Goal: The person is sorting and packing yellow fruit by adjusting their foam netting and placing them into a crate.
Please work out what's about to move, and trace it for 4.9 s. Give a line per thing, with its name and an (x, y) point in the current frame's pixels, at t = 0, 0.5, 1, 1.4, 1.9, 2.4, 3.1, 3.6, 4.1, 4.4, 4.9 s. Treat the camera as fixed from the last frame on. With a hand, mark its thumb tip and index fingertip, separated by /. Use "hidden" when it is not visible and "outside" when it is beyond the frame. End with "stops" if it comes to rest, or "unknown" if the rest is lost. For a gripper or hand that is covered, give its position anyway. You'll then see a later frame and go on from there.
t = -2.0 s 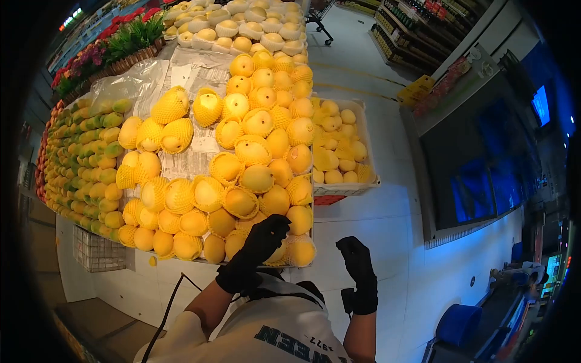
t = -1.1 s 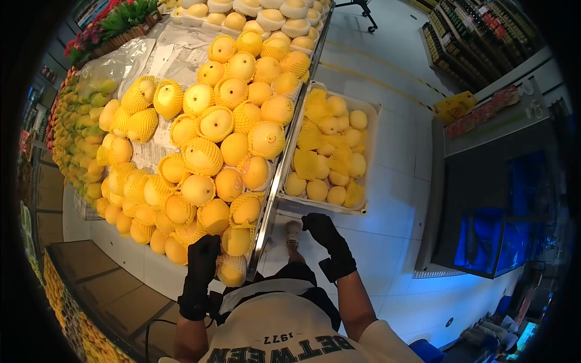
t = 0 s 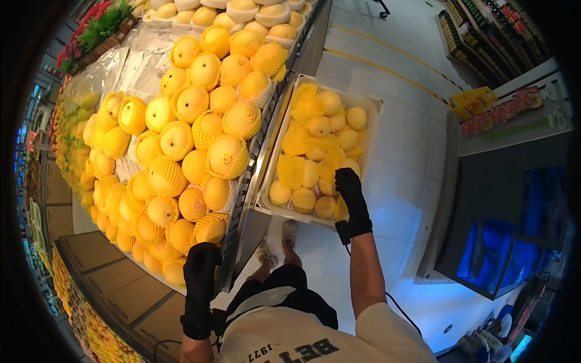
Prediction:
yellow mango with sticker: (318, 126) (317, 123) (324, 141) (326, 157) (320, 192) (274, 227) (190, 225) (221, 227) (231, 229) (238, 225) (204, 230)
left hand: (214, 253)/(214, 251) (214, 244)/(216, 242) (218, 238)/(218, 234) (228, 237)/(228, 232) (223, 258)/(225, 254) (200, 264)/(205, 257) (178, 241)/(183, 211) (224, 241)/(208, 210) (204, 245)/(218, 219) (217, 247)/(211, 221) (219, 256)/(190, 219)
right hand: (335, 175)/(336, 173) (308, 129)/(329, 115) (313, 148)/(335, 133) (313, 169)/(332, 147) (306, 201)/(317, 186) (268, 243)/(279, 212) (203, 223)/(200, 187) (220, 215)/(215, 198) (241, 200)/(223, 198) (248, 203)/(227, 197) (241, 227)/(226, 197)

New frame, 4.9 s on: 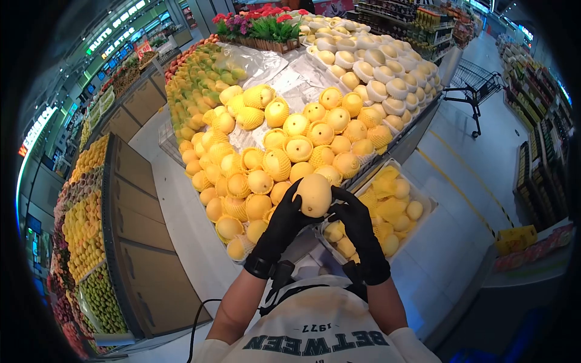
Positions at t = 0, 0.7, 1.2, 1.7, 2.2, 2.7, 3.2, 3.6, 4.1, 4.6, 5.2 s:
yellow mango with sticker: (313, 195) (311, 210) (323, 219) (259, 220) (243, 229) (250, 225) (270, 217) (260, 203) (241, 200) (223, 191) (198, 192)
yellow foam net sleeve: (351, 220) (351, 220) (351, 220) (351, 220) (351, 220) (360, 217) (364, 188) (313, 188) (281, 195) (246, 187) (226, 187)
left hand: (318, 208)/(309, 186) (314, 220)/(312, 202) (320, 220)/(323, 207) (274, 234)/(253, 207) (257, 239)/(238, 218) (241, 227)/(252, 218) (252, 220)/(286, 210) (260, 208)/(278, 193) (257, 208)/(249, 197) (211, 196)/(228, 189) (190, 198)/(204, 191)
right hand: (333, 206)/(333, 189) (323, 222)/(324, 200) (335, 231)/(333, 210) (366, 245)/(364, 243) (351, 240)/(352, 234) (365, 227)/(369, 223) (375, 207)/(380, 196) (333, 197)/(326, 191) (296, 205)/(294, 200) (237, 185)/(245, 179) (216, 190)/(220, 184)

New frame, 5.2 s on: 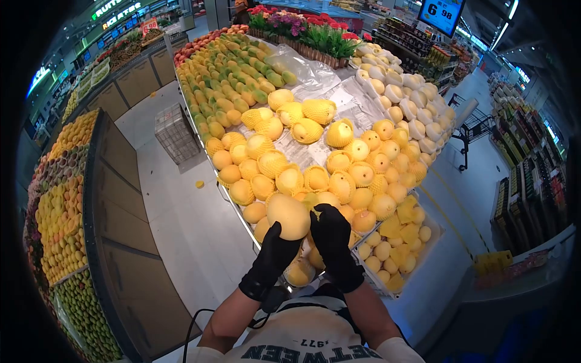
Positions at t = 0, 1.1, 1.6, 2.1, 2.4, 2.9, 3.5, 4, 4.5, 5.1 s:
yellow mango with sticker: (288, 216) (314, 202) (340, 200) (347, 200) (345, 197) (332, 199) (319, 198) (317, 199) (337, 203) (341, 219)
yellow foam net sleeve: (313, 211) (332, 209) (318, 201) (319, 197) (322, 200) (322, 202) (318, 210) (318, 211) (335, 216) (337, 229)
left hand: (280, 224)/(292, 214) (329, 219)/(307, 192) (318, 209)/(319, 186) (308, 193)/(296, 180) (320, 203)/(305, 182) (317, 211)/(306, 181) (323, 206)/(317, 188) (327, 212)/(321, 194) (324, 222)/(313, 196) (334, 222)/(328, 205)
right hand: (314, 216)/(319, 209) (323, 218)/(331, 192) (333, 213)/(343, 188) (338, 215)/(348, 192) (343, 210)/(345, 191) (332, 220)/(342, 183) (339, 210)/(344, 193) (339, 211)/(342, 186) (343, 220)/(345, 190) (353, 223)/(338, 207)

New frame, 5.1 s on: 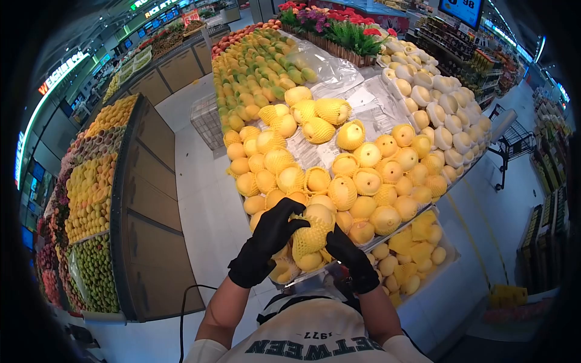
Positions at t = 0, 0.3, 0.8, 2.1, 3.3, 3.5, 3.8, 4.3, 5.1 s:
yellow mango with sticker: (314, 227) (315, 224) (255, 231) (186, 152) (240, 120) (246, 130) (245, 133) (239, 130) (244, 140)
yellow foam net sleeve: (310, 236) (310, 231) (255, 235) (185, 153) (240, 119) (246, 128) (244, 131) (238, 128) (243, 138)
large yellow mango: (275, 113) (275, 113) (275, 113) (275, 113) (275, 113) (275, 113) (273, 108) (263, 102) (250, 88)
loose yellow foam net sleeve: (269, 114) (269, 114) (269, 114) (269, 114) (269, 114) (269, 114) (268, 109) (259, 101) (238, 84)
left hand: (305, 229)/(301, 210) (301, 237)/(285, 206) (256, 251)/(251, 217) (192, 164)/(191, 147) (229, 124)/(247, 110) (249, 110)/(259, 99) (261, 115)/(275, 102) (275, 118)/(286, 110) (277, 127)/(286, 116)
right hand: (324, 234)/(320, 214) (313, 236)/(318, 210) (246, 249)/(259, 215) (184, 164)/(197, 143) (232, 120)/(252, 122) (237, 127)/(257, 133) (236, 130)/(257, 136) (229, 128)/(252, 131) (234, 137)/(257, 141)

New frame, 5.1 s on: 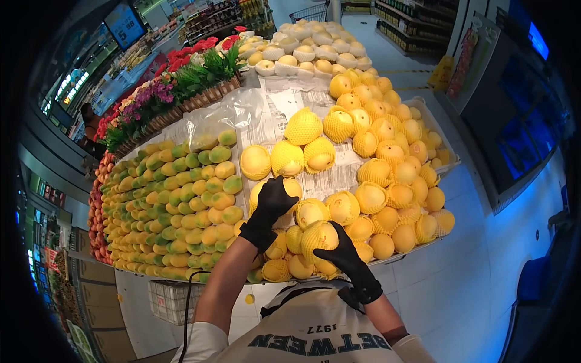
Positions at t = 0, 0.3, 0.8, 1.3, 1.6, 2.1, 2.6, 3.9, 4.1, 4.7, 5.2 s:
yellow mango with sticker: (320, 240) (317, 241) (321, 241) (323, 241) (323, 241) (324, 243) (325, 241) (273, 216) (273, 213) (274, 217) (278, 218)
yellow foam net sleeve: (315, 241) (312, 242) (315, 243) (318, 242) (317, 243) (319, 244) (321, 242) (270, 219) (270, 216) (270, 219) (275, 220)
yellow mango in foam net: (290, 191) (290, 193) (272, 171) (264, 121) (262, 124) (256, 128) stops
large yellow mango: (261, 195) (261, 195) (261, 195) (261, 195) (261, 195) (261, 195) (267, 200) (171, 235) (170, 236) (168, 242) (173, 242)
loose yellow foam net sleeve: (255, 204) (255, 204) (255, 204) (255, 204) (255, 204) (255, 204) (268, 211) (166, 247) (164, 248) (160, 254) (165, 255)
left hand: (296, 199)/(287, 182) (294, 205)/(295, 185) (278, 181)/(270, 151) (264, 122)/(260, 114) (256, 122)/(254, 118) (240, 129)/(236, 122) (279, 216)/(268, 186) (201, 239)/(188, 215) (200, 243)/(190, 216) (198, 248)/(191, 221) (202, 248)/(195, 222)
right hand: (313, 253)/(325, 223) (311, 253)/(321, 224) (315, 252)/(326, 223) (317, 250)/(330, 223) (316, 251)/(328, 223) (319, 250)/(329, 225) (322, 249)/(330, 223) (264, 225)/(278, 204) (264, 223)/(277, 203) (270, 228)/(273, 209) (273, 226)/(281, 204)

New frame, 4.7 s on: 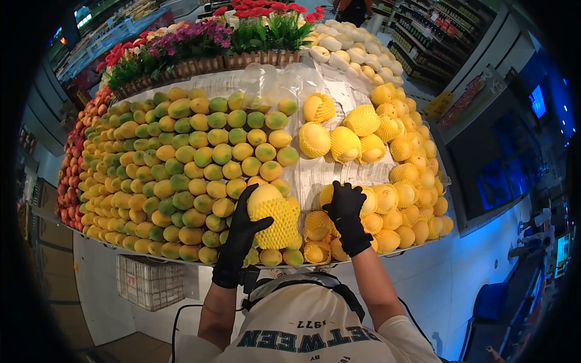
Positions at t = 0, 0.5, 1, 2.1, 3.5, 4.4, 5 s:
large yellow mango: (268, 208) (276, 209) (299, 209) (317, 213) (421, 205) (437, 199) (445, 203)
loose yellow foam net sleeve: (277, 224) (285, 224) (312, 221) (330, 226) (418, 220) (425, 209) (434, 209)
left hand: (272, 221)/(257, 187) (278, 221)/(263, 189) (298, 220)/(279, 190) (314, 225)/(294, 194) (409, 224)/(399, 199) (396, 214)/(395, 207) (404, 208)/(399, 189)
right hand: (328, 207)/(337, 189) (329, 206)/(340, 186) (326, 213)/(330, 186) (359, 202)/(361, 185) (420, 211)/(413, 196) (441, 205)/(428, 195) (441, 211)/(437, 194)

